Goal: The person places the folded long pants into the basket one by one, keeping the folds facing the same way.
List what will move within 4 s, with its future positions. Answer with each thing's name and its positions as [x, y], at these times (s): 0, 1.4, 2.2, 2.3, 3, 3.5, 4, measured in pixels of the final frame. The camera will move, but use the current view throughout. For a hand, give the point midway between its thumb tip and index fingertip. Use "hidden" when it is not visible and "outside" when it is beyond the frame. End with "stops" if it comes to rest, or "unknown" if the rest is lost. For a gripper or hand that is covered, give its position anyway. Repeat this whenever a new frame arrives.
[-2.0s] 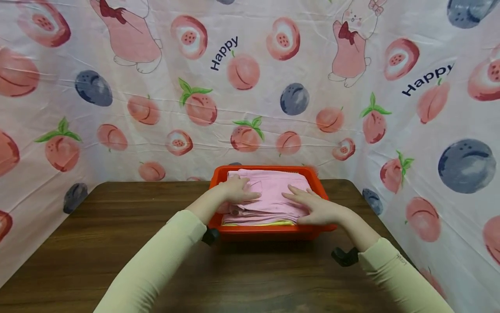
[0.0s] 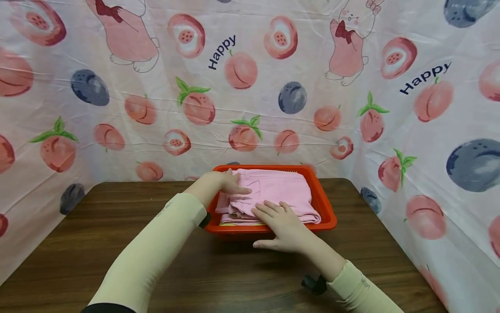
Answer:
left hand: [236, 183] [237, 187] [235, 198] stops
right hand: [244, 226] [243, 230] [272, 219] [272, 220] [271, 222] [286, 202] [288, 209]

